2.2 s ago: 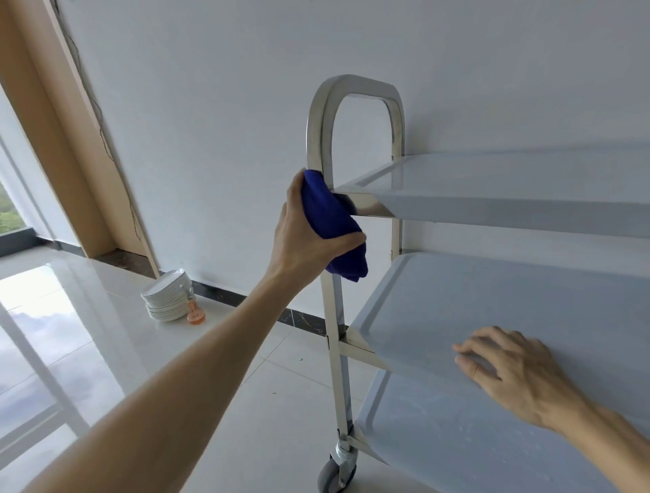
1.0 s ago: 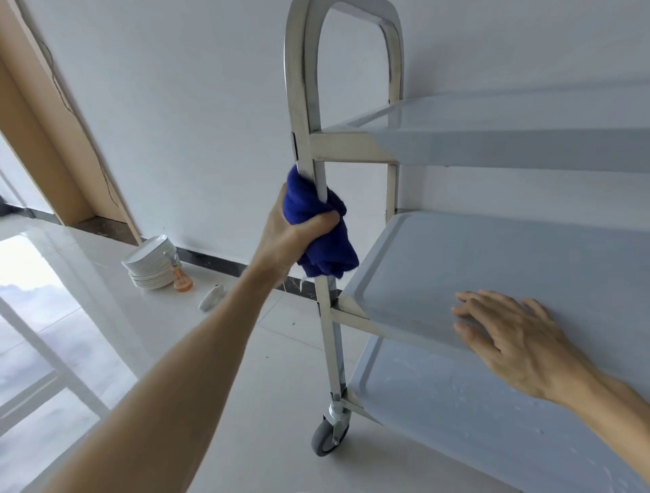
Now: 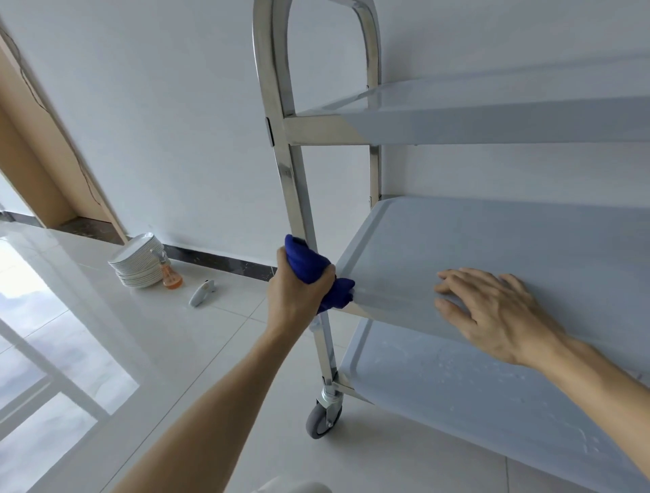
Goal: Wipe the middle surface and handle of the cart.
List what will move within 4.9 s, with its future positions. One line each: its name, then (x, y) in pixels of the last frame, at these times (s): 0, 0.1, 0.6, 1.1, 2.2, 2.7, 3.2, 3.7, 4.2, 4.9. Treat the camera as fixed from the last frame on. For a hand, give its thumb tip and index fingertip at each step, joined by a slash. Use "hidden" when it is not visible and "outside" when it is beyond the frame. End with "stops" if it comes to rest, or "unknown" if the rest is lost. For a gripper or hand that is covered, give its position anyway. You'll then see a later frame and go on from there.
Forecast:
blue cleaning cloth: (315, 272) (315, 279) (351, 309) (480, 299) outside (555, 331) outside outside hidden outside
left hand: (333, 268)/(307, 259) (333, 276)/(305, 265) (355, 260)/(341, 278) (395, 243)/(393, 241) (366, 276)/(375, 275) (362, 275)/(380, 276) (599, 308)/(591, 290) outside outside unknown
right hand: (441, 301)/(440, 295) (441, 301)/(439, 293) (442, 297)/(440, 289) (512, 284)/(516, 270) outside (560, 383)/(544, 310) outside outside unknown

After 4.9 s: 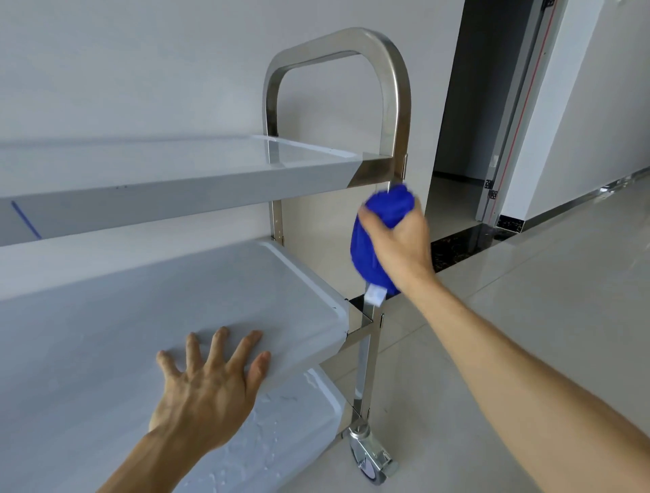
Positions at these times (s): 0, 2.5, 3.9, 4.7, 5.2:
blue cleaning cloth: (378, 240) (297, 437) (238, 456) (293, 452) (280, 461)
right hand: (360, 208)/(380, 205) (282, 450)/(294, 421) (230, 489)/(222, 466) (309, 469)/(273, 452) unknown

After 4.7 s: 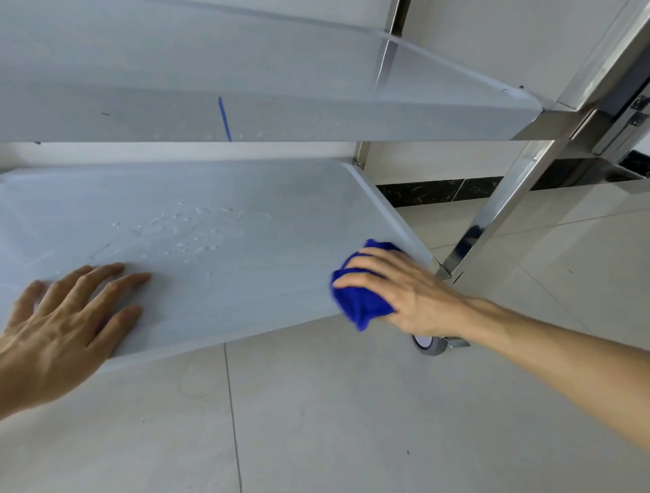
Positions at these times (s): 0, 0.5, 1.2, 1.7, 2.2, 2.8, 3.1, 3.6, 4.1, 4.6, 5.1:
blue cleaning cloth: (366, 283) (348, 287) (323, 292) (263, 312) (191, 313) (198, 303) (228, 304) (244, 225) (136, 221) (150, 269) (118, 223)

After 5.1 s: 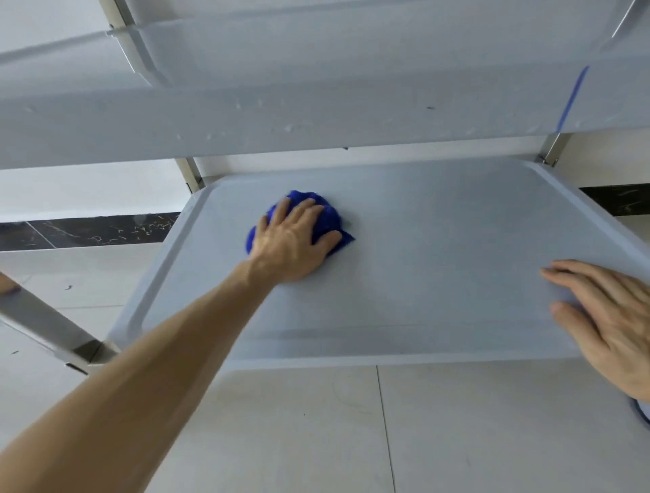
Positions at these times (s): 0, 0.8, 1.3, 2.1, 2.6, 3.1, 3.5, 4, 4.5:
blue cleaning cloth: (299, 226) (199, 240) (287, 257) (278, 334) (34, 450) outside outside outside (43, 375)
left hand: (337, 234)/(321, 207) (215, 240)/(206, 220) (318, 269)/(314, 241) (314, 367)/(315, 335) (50, 416)/(62, 373) unknown
right hand: (559, 307)/(548, 281) (384, 283)/(381, 251) (388, 291)/(381, 257) (386, 283)/(388, 257) (390, 277)/(390, 258) unknown

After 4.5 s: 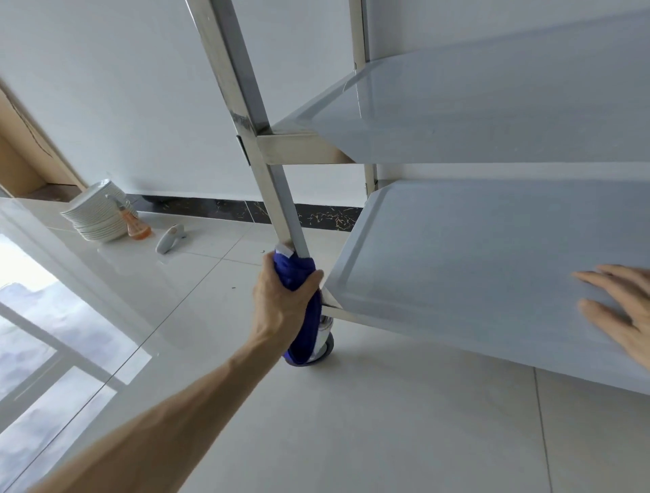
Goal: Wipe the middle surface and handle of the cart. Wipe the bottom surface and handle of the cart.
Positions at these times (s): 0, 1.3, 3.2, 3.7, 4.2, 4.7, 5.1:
blue cleaning cloth: (300, 297) (382, 294) hidden hidden hidden hidden hidden
three-tier steel cart: (559, 94) (559, 94) (559, 94) (559, 94) (559, 94) (559, 94) (585, 94)
left hand: (319, 271)/(297, 263) (275, 216)/(241, 221) unknown
right hand: (582, 304)/(579, 284) (336, 325)/(357, 268) unknown

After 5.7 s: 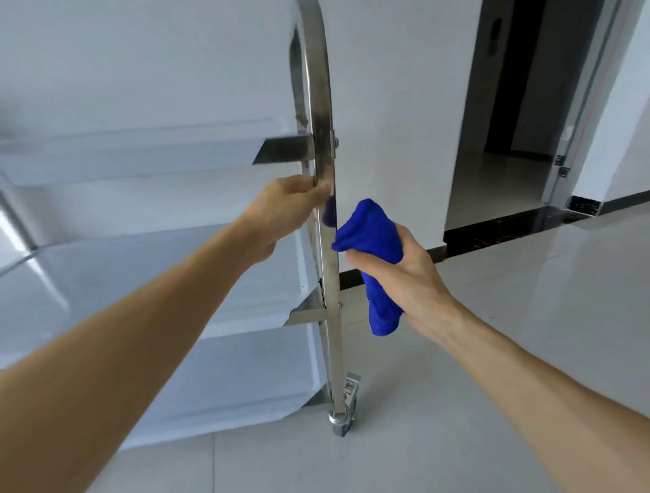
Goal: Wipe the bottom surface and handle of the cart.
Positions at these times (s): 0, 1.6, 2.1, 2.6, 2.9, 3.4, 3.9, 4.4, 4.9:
blue cleaning cloth: (374, 256) (201, 491) outside outside outside outside outside outside outside
three-tier steel cart: (142, 290) (126, 330) (102, 331) (108, 333) (107, 332) (86, 346) (76, 371) (59, 362) (48, 382)
left hand: (327, 184)/(336, 196) (109, 309)/(124, 310) (100, 306)/(119, 352) (181, 423)/(195, 451) (186, 433)/(183, 474) outside unknown
right hand: (350, 250)/(365, 225) outside/(210, 446) outside/(206, 491) outside outside outside outside outside outside

